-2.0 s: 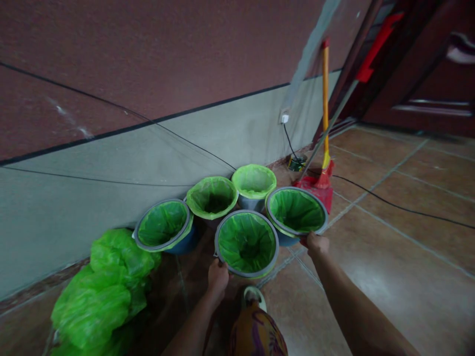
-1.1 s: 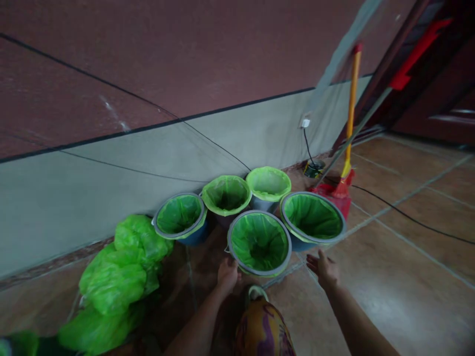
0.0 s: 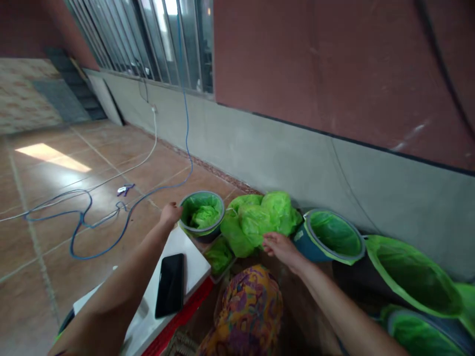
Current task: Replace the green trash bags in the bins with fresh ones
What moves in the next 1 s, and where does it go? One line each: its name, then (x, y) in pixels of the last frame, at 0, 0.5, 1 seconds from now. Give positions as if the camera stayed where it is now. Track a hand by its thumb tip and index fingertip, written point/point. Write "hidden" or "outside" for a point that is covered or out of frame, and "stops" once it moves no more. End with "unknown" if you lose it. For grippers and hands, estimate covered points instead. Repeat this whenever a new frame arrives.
blue trash bin: (202, 221) (201, 216) (212, 193)
gray bin rim ring: (202, 212) (200, 212) (212, 188)
filled green drawstring trash bag: (203, 215) (201, 213) (211, 193)
left hand: (183, 210)/(177, 205) (182, 218)/(182, 218) (185, 192)/(182, 189)
right hand: (264, 240)/(261, 237) (213, 222)/(214, 222) (237, 199)/(237, 205)

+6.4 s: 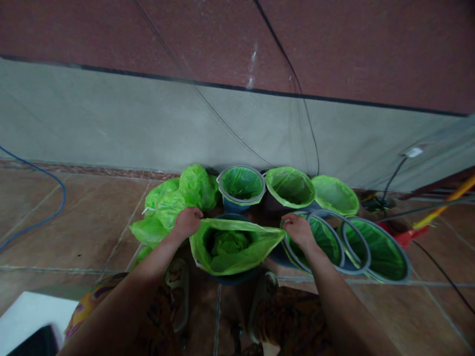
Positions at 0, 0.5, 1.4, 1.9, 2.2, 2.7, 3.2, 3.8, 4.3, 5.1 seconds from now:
filled green drawstring trash bag: (234, 245) (230, 254) (231, 245) (232, 244) (233, 242) (236, 235) (232, 241) (229, 241) (239, 240) (236, 232)
left hand: (194, 220)/(203, 218) (216, 236)/(216, 226) (214, 216)/(214, 219) (209, 214)/(206, 210) unknown
right hand: (287, 224)/(281, 220) (253, 230)/(253, 223) (260, 214)/(257, 213) (257, 229)/(261, 219) (265, 231)/(266, 235) (266, 226)/(274, 223) (264, 239)/(260, 234) (251, 230)/(246, 216) (233, 207)/(232, 211) (251, 260)/(244, 255)

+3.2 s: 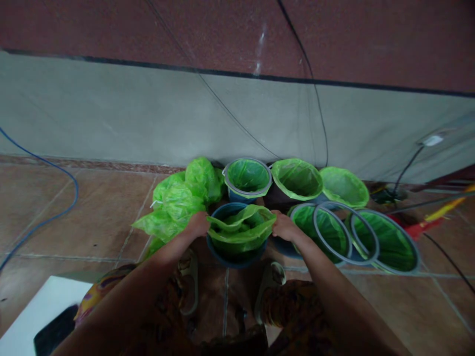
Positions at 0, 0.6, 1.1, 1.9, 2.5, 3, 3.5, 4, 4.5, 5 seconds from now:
filled green drawstring trash bag: (239, 231) (236, 232) (247, 230) (244, 223) (241, 225) (242, 229) stops
right hand: (271, 230)/(266, 226) (258, 221)/(253, 207) (240, 199)/(239, 202) (258, 249)/(251, 245) (269, 247)/(268, 249) (285, 265)/(282, 259) (253, 220)/(253, 214) (254, 211)/(253, 215) (258, 198)/(257, 198) (248, 219)/(244, 197)

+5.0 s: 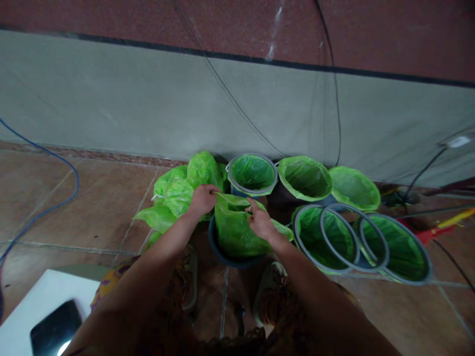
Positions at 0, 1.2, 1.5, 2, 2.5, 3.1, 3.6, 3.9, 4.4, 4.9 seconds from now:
filled green drawstring trash bag: (240, 228) (252, 239) (254, 237) (244, 232) (247, 240) (240, 237) (242, 239) (244, 242) (245, 237) (243, 234)
left hand: (212, 196)/(221, 193) (257, 216)/(263, 216) (262, 228)/(263, 233) (239, 197)/(245, 202) (265, 227)/(265, 230) (247, 207)/(249, 215) (242, 218)/(248, 218) (251, 215)/(256, 212) (247, 210)/(249, 211) (240, 207)/(237, 212)
right hand: (251, 219)/(247, 196) (276, 195)/(272, 180) (278, 192)/(276, 178) (277, 200)/(273, 192) (263, 204)/(254, 193) (256, 217)/(259, 222) (264, 217)/(257, 191) (251, 220)/(241, 200) (254, 210)/(250, 196) (264, 208)/(262, 196)

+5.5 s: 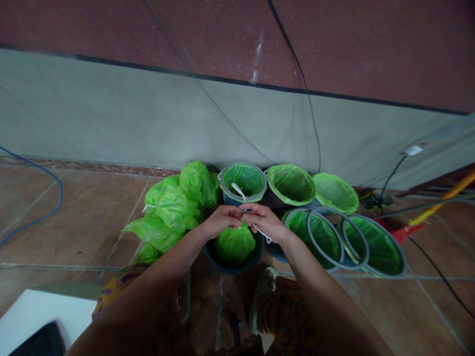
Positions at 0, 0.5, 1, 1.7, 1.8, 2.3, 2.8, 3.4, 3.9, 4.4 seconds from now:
left hand: (247, 224)/(245, 221) (244, 213)/(244, 218) (239, 219)/(240, 219) (240, 217)/(249, 213) (241, 216)/(247, 209) (239, 221)/(241, 212) unknown
right hand: (242, 218)/(239, 210) (248, 205)/(244, 208) (242, 226)/(244, 227) (242, 218)/(241, 223) (242, 218)/(242, 224) (249, 218)/(248, 221) (250, 221)/(247, 224) (241, 231)/(238, 225) unknown

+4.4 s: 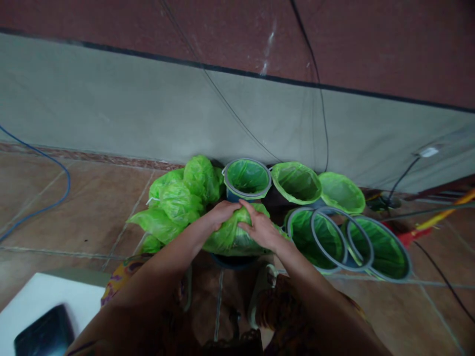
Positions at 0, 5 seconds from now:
filled green drawstring trash bag: (236, 233) (118, 241)
right hand: (240, 226)/(240, 200) (272, 293)/(271, 261)

